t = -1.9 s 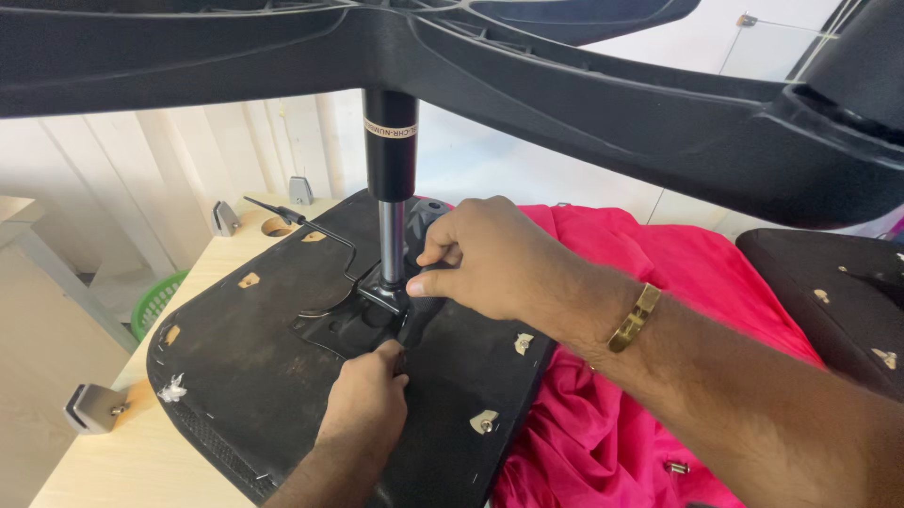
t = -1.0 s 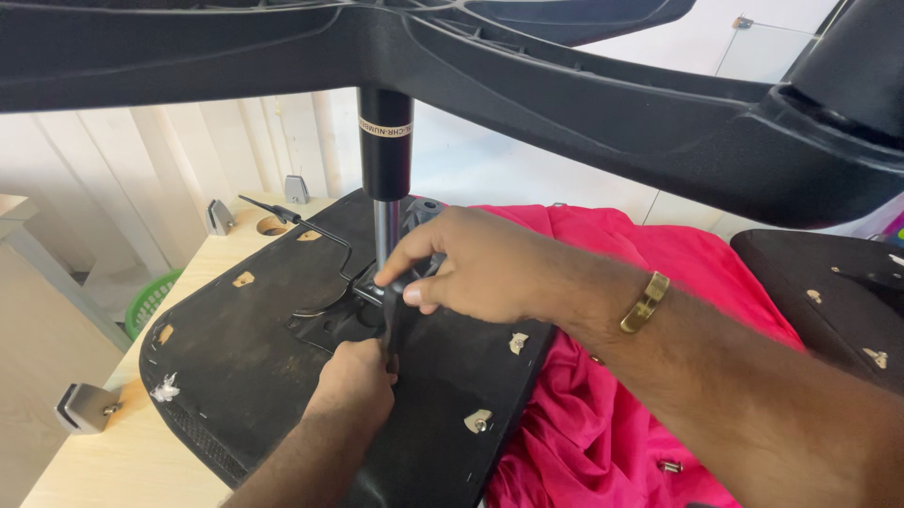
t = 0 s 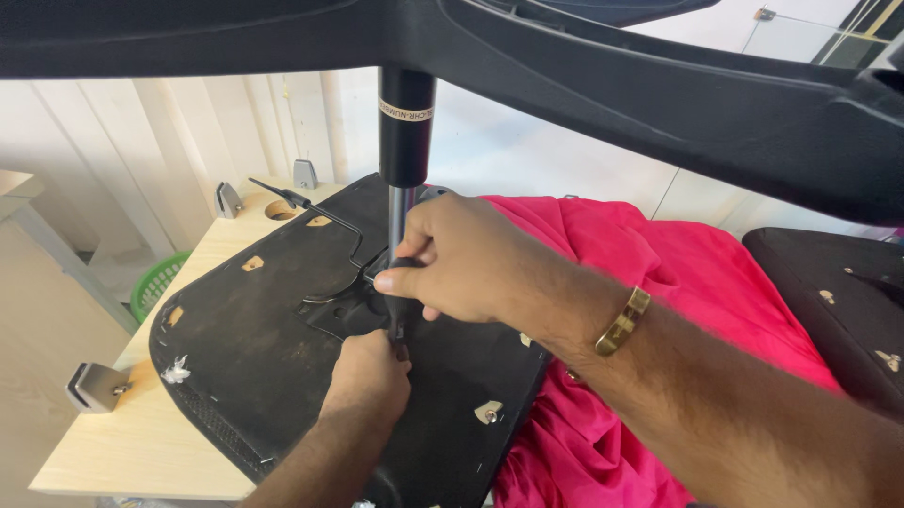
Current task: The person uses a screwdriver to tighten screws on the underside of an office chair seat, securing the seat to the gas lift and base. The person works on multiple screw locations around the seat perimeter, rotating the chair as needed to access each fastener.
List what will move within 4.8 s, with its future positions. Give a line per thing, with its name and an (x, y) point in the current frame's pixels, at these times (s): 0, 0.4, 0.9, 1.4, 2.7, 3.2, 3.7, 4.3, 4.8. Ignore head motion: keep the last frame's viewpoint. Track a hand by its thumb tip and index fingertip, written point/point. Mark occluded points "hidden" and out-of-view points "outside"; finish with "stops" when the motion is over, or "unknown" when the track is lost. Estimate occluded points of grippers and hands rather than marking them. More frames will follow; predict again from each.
black-handled screwdriver: (398, 310) (409, 308) (417, 301) (422, 303) (441, 331) (426, 328) (432, 333) (419, 327) (423, 313)
left hand: (407, 364)/(402, 360) (391, 366)/(404, 365) (400, 365)/(404, 365) (404, 372)/(397, 358) (379, 398)/(393, 365) (387, 407)/(387, 360) (384, 401)/(364, 349) (408, 366)/(401, 373) (409, 359)/(403, 364)
right hand: (384, 285)/(408, 271) (402, 269)/(435, 269) (429, 291)/(407, 261) (432, 296)/(427, 262) (466, 312)/(463, 292) (442, 299)/(451, 287) (455, 318)/(459, 293) (437, 328)/(425, 293) (432, 295)/(441, 275)

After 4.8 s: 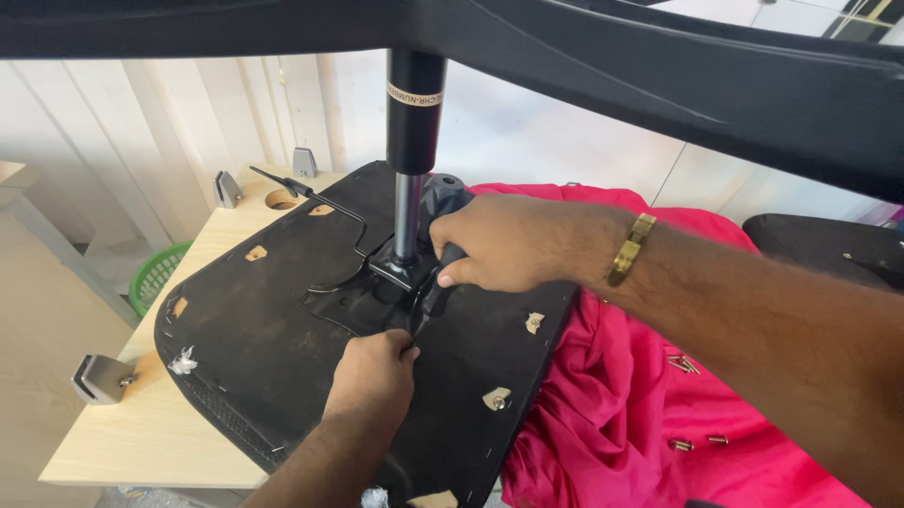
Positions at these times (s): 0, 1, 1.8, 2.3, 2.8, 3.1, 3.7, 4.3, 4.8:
black-handled screwdriver: (432, 299) (414, 303) (410, 312) (412, 304) (415, 318) (434, 310) (545, 433) (708, 387) (683, 398)
small metal screw: hidden (395, 354) (386, 359) (389, 357) (391, 369) (388, 371) (435, 369) stops
left hand: (417, 346)/(411, 351) (402, 356)/(406, 355) (397, 378)/(404, 349) (398, 378)/(401, 352) (387, 402)/(391, 344) (384, 400)/(390, 346) (419, 505)/(417, 448) (409, 485)/(409, 459) outside/(473, 452)
right hand: (441, 282)/(449, 262) (419, 295)/(420, 270) (416, 301)/(448, 279) (397, 273)/(429, 274) (413, 293)/(462, 282) (441, 267)/(494, 289) (597, 479)/(598, 458) (684, 424)/(692, 434) (676, 439)/(692, 447)

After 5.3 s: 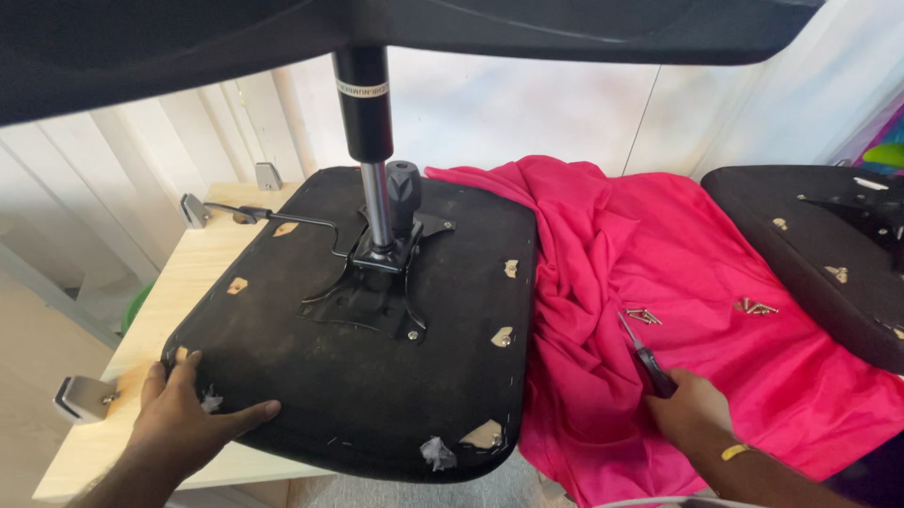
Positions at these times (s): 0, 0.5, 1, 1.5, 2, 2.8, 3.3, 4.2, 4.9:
black-handled screwdriver: (644, 356) (669, 343) (505, 406) (540, 389) (532, 382) (546, 371) (569, 351) (517, 462) (349, 416)
black office chair: (383, 246) (382, 249) (387, 250) (392, 250) (393, 252) (395, 263) (387, 255) (382, 261) (350, 268)
left hand: (273, 412)/(188, 358) (225, 373)/(194, 376) (235, 392)/(223, 393) (241, 405)/(236, 370) (244, 398)/(238, 413) (266, 428)/(263, 420) (285, 452)/(287, 477) (306, 483)/(307, 503) outside/(296, 477)
right hand: (645, 396)/(663, 389) (632, 390)/(643, 395) (522, 449)/(520, 437) (544, 439)/(548, 425) (551, 432)/(550, 414) (577, 413)/(576, 401) (586, 413)/(589, 403) outside outside/(341, 496)

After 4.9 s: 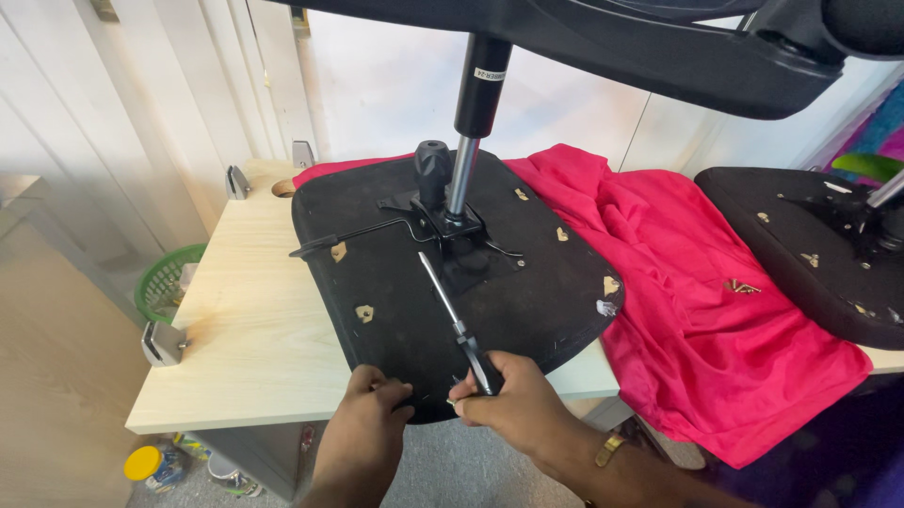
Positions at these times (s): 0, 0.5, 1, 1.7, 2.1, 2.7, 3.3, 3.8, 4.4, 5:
black-handled screwdriver: (463, 333) (408, 316) (415, 308) (410, 315) (405, 321) (472, 360) (458, 355) (439, 348) (426, 338) (421, 334)
left hand: (407, 410)/(407, 390) (392, 412)/(408, 400) (377, 439)/(393, 415) (382, 432)/(382, 428) (399, 396)/(399, 396) (403, 390)/(399, 391) (400, 387)/(399, 391) (400, 394)/(401, 381) (402, 400)/(404, 395) (406, 395)/(404, 391)
right hand: (457, 407)/(461, 394) (408, 382)/(417, 374) (406, 371)/(418, 365) (403, 380)/(416, 371) (404, 385)/(413, 380) (513, 375)/(490, 350) (502, 364)/(471, 343) (480, 351)/(449, 332) (440, 316)/(411, 316) (435, 286)/(412, 303)

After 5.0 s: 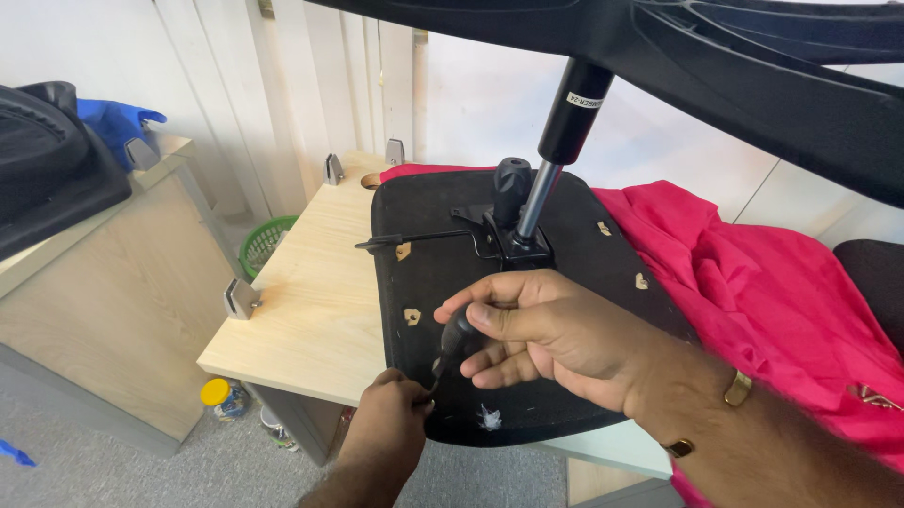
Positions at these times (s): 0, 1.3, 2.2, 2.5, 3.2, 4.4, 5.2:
right hand: (471, 307)/(447, 318) (481, 279)/(442, 292) (453, 311)/(448, 317) (455, 299)/(421, 287) (455, 304)/(430, 292) (475, 294)/(445, 286) (439, 331)/(457, 331)

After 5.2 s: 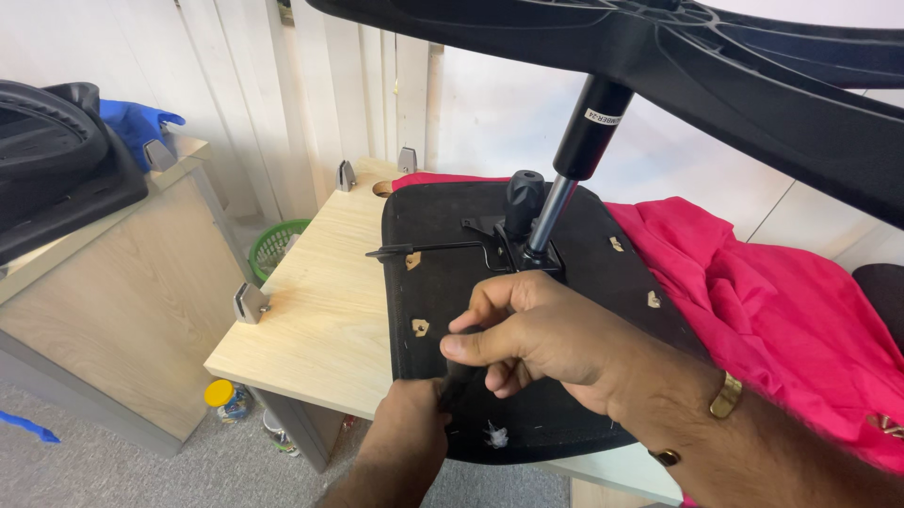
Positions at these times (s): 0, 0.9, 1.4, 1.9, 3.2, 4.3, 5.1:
black-handled screwdriver: (455, 375) (464, 370) (456, 355) (456, 355) (476, 341) (450, 351) (463, 355)
left hand: (445, 413)/(450, 409) (393, 394)/(407, 344) (418, 378)/(425, 350) (478, 401)/(469, 385) (502, 374)/(482, 312) (488, 374)/(447, 326) (491, 383)/(469, 317)
right hand: (451, 342)/(468, 342) (478, 345)/(490, 329) (479, 315)/(461, 311) (475, 319)/(458, 309) (461, 329)/(487, 311) (445, 349)/(452, 327) (461, 371)/(448, 344)

